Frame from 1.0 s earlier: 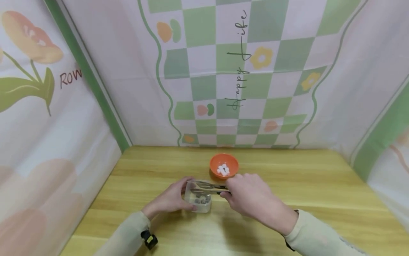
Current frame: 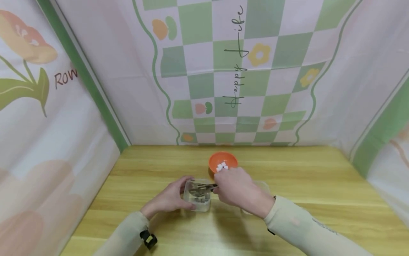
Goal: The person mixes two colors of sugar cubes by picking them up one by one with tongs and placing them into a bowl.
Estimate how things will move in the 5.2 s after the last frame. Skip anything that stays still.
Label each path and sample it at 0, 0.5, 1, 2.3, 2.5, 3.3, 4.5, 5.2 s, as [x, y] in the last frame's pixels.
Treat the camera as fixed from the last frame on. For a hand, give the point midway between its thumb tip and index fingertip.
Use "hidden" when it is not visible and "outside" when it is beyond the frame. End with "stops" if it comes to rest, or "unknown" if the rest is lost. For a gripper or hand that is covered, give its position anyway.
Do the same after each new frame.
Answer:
metal tongs with black grips: [215, 188] [213, 189] [215, 188] [228, 192] [229, 193] [230, 195] [243, 177] [249, 170]
brown sugar cube: [197, 193] [197, 193] [196, 191] [197, 186] [197, 186] [197, 186] [213, 166] [222, 160]
right hand: [227, 190] [226, 191] [228, 193] [241, 199] [242, 201] [242, 201] [257, 186] [262, 177]

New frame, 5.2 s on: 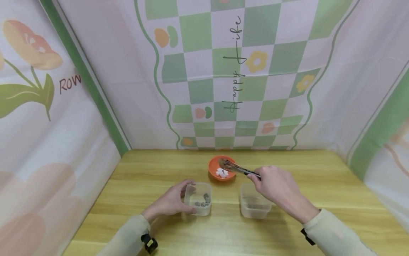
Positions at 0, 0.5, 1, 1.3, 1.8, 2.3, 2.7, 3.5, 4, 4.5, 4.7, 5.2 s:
metal tongs with black grips: [247, 172] [249, 170] [249, 170] [249, 178] [248, 190] [248, 194] [246, 193] [240, 189] [233, 187] [225, 187] [223, 188] [217, 194]
brown sugar cube: [222, 163] [225, 162] [226, 171] stops
right hand: [261, 179] [263, 177] [262, 176] [262, 185] [262, 197] [261, 199] [260, 196] [254, 191] [245, 191] [239, 193] [238, 194] [232, 199]

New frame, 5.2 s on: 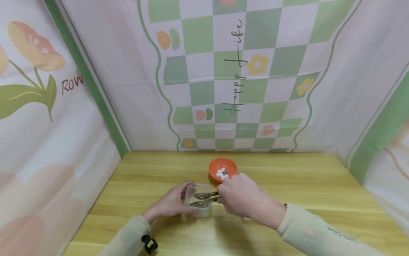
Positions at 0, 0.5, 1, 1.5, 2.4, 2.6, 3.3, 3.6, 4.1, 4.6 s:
metal tongs with black grips: [217, 196] [215, 198] [214, 199] [219, 197] [226, 196] [228, 196] [230, 196] [231, 196] [234, 194] [239, 188]
brown sugar cube: [196, 204] [194, 203] [192, 202] [192, 200] [194, 193] [195, 193] [197, 190] [197, 189] [200, 187] [206, 180]
right hand: [232, 201] [229, 201] [229, 202] [232, 201] [240, 202] [240, 202] [243, 202] [244, 202] [247, 200] [253, 196]

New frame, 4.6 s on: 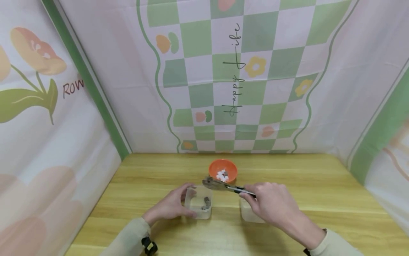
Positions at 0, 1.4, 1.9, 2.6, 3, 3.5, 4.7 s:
metal tongs with black grips: [238, 190] [243, 175] [242, 173] [241, 172] [246, 177] [250, 182] [249, 185]
brown sugar cube: [205, 182] [217, 168] [217, 169] [219, 178] stops
right hand: [252, 197] [258, 181] [256, 179] [256, 180] [258, 183] [263, 189] [262, 192]

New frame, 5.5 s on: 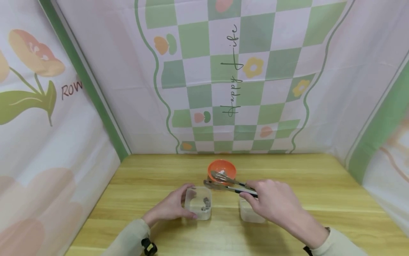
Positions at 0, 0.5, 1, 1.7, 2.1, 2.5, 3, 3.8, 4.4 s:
metal tongs with black grips: [239, 187] [232, 190] [225, 191] [212, 196] [208, 201] [202, 202] [205, 201] [208, 199] [212, 195]
brown sugar cube: [203, 208] [203, 208] [203, 208] hidden hidden hidden hidden hidden [191, 204]
right hand: [252, 192] [243, 196] [239, 200] [228, 196] [227, 196] [220, 192] [224, 194] [226, 193] [227, 196]

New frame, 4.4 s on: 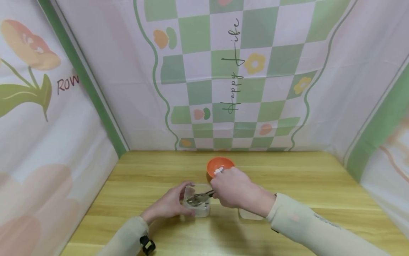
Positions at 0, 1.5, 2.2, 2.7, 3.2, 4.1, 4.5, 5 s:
metal tongs with black grips: [212, 193] [225, 197] [229, 195] [232, 193] [239, 187] [247, 176] stops
brown sugar cube: [190, 202] [194, 193] [196, 189] [200, 186] [207, 179] [220, 167] [222, 168] hidden
right hand: [227, 194] [239, 202] [242, 201] [247, 200] [254, 195] [260, 182] stops

